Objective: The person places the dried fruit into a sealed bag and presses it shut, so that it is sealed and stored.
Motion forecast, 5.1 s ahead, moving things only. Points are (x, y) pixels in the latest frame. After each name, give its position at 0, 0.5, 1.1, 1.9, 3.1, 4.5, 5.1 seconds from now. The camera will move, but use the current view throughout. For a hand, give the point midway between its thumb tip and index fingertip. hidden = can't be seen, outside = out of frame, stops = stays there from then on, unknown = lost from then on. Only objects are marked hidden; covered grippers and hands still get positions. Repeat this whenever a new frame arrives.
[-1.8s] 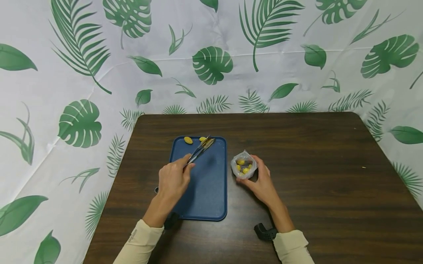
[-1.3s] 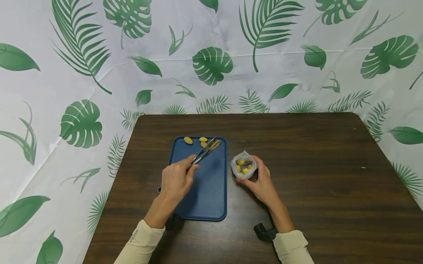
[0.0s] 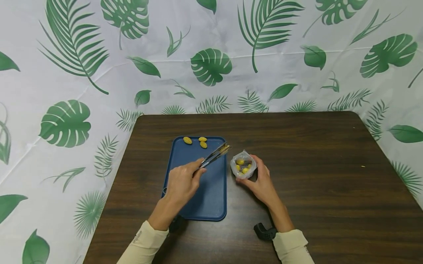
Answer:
metal tongs: (209, 159) (212, 162) (217, 163) (223, 165) (225, 166) (208, 159) (205, 158)
yellow dried fruit: (225, 149) (229, 151) (233, 153) (239, 156) (244, 164) stops
left hand: (208, 165) (211, 166) (216, 167) (222, 168) (224, 169) (206, 163) (204, 163)

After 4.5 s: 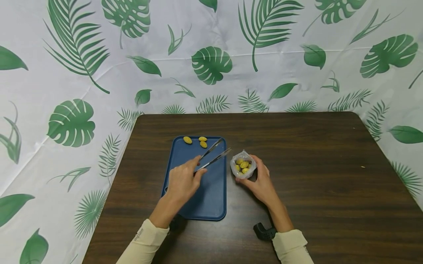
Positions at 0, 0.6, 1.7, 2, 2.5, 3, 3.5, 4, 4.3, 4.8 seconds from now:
metal tongs: (208, 158) (205, 158) (200, 158) (199, 158) (196, 156) (194, 155) (193, 154) (192, 155) stops
left hand: (206, 163) (204, 163) (199, 162) (199, 161) (196, 159) (194, 157) (193, 157) (192, 159) stops

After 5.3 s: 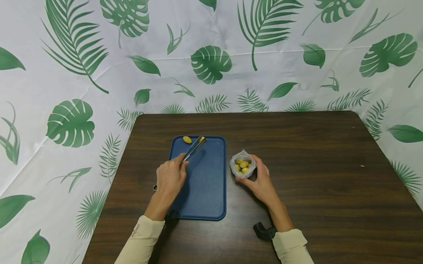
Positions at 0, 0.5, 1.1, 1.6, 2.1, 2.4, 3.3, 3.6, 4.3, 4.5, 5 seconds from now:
metal tongs: (189, 154) (188, 153) (189, 152) (190, 152) (191, 152) (192, 153) (200, 154) (203, 155) (208, 157) (210, 158) (214, 160)
yellow dried fruit: (202, 140) (201, 140) (201, 138) (202, 138) (203, 140) (205, 141) (212, 143) (216, 144) (222, 145) (224, 147) (229, 150)
left hand: (189, 158) (189, 157) (188, 156) (189, 156) (191, 157) (192, 158) (198, 160) (200, 161) (206, 163) (208, 163) (213, 165)

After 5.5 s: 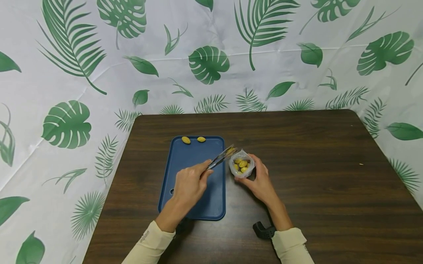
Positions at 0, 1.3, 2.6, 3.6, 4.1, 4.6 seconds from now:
metal tongs: (217, 161) (224, 163) (204, 156) (194, 156) (188, 155) (185, 154)
yellow dried fruit: (231, 151) (237, 161) stops
left hand: (215, 165) (222, 167) (203, 163) (193, 161) (188, 161) (185, 158)

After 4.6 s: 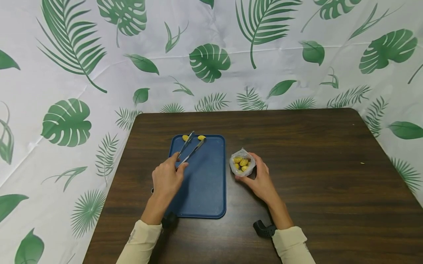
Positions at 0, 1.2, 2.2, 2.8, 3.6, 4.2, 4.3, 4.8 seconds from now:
metal tongs: (186, 153) (179, 149) (178, 149) (177, 149) (176, 148) (174, 145) stops
left hand: (185, 157) (179, 154) (177, 153) (176, 156) (174, 153) stops

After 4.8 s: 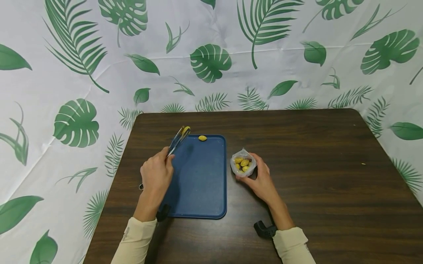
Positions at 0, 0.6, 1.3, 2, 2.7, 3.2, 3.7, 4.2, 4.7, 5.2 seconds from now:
metal tongs: (176, 144) (179, 146) (186, 148) (191, 148) (195, 150) (199, 150) (204, 151) (207, 154) (211, 156) (217, 159)
yellow dried fruit: (186, 131) (191, 132) (199, 134) (204, 134) (210, 137) (214, 137) (219, 139) (224, 141) (229, 144) (234, 148)
left hand: (174, 153) (177, 152) (184, 154) (188, 154) (193, 156) (196, 157) (200, 158) (204, 159) (208, 162) (213, 164)

